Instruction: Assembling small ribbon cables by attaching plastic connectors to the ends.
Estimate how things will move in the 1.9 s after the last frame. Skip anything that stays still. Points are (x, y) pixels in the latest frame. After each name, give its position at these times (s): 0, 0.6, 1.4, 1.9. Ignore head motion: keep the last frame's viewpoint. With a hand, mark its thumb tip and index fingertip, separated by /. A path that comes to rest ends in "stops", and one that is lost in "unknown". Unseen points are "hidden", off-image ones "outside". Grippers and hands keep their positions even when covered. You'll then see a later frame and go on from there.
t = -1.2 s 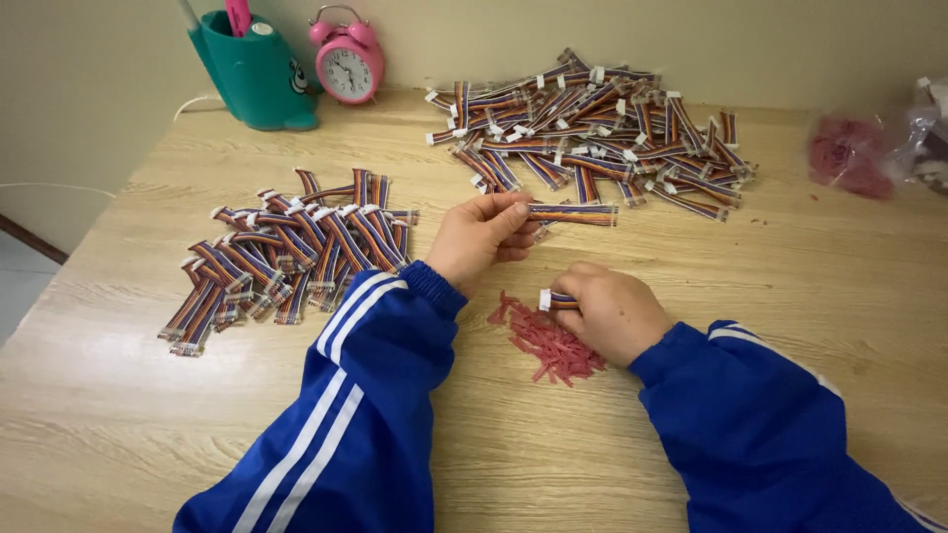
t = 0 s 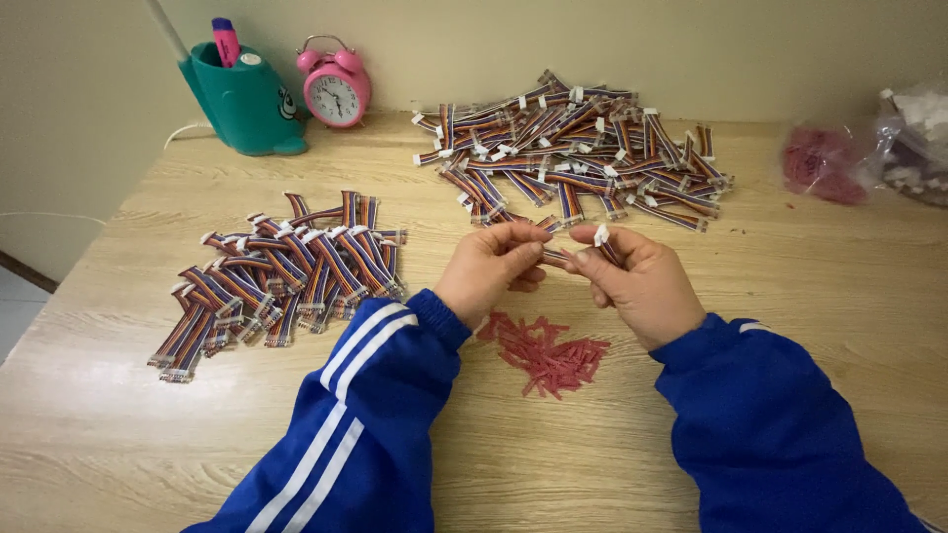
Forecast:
multicolored ribbon cable: (545, 255) (553, 261) (560, 277) (572, 268)
ribbon cable with white connector: (610, 250) (602, 262) (601, 274) (609, 261)
left hand: (541, 248)/(545, 236) (554, 249)/(556, 252) (564, 262)/(568, 265) (557, 258)/(561, 236)
right hand: (575, 256)/(573, 230) (569, 269)/(562, 235) (571, 281)/(564, 247) (577, 274)/(582, 250)

